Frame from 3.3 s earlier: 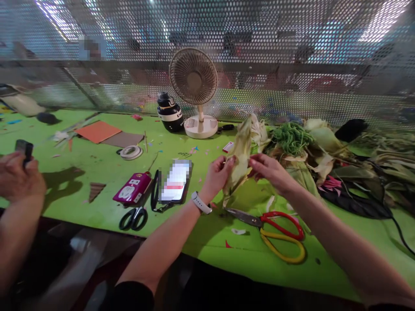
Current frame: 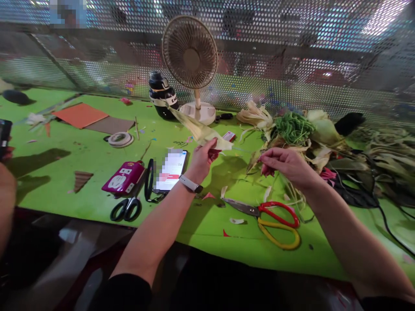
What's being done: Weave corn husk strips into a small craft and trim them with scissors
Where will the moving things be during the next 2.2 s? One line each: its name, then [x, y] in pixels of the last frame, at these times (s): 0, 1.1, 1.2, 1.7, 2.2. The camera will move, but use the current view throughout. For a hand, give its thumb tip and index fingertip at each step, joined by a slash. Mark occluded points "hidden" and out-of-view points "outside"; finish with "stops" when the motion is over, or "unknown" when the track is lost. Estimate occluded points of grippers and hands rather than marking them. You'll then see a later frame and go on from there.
broad pale corn husk: [201, 131] [197, 139] [199, 142] [196, 142] [205, 149]
red and yellow scissors: [266, 216] [266, 209] [266, 207] [266, 191] [259, 182]
left hand: [218, 138]/[216, 141] [222, 141]/[219, 140] [221, 141]/[219, 139] [221, 140]/[216, 136] [234, 148]/[231, 141]
right hand: [261, 159]/[261, 163] [282, 220]/[276, 213] [282, 217]/[277, 211] [265, 195]/[260, 197] [254, 184]/[256, 188]

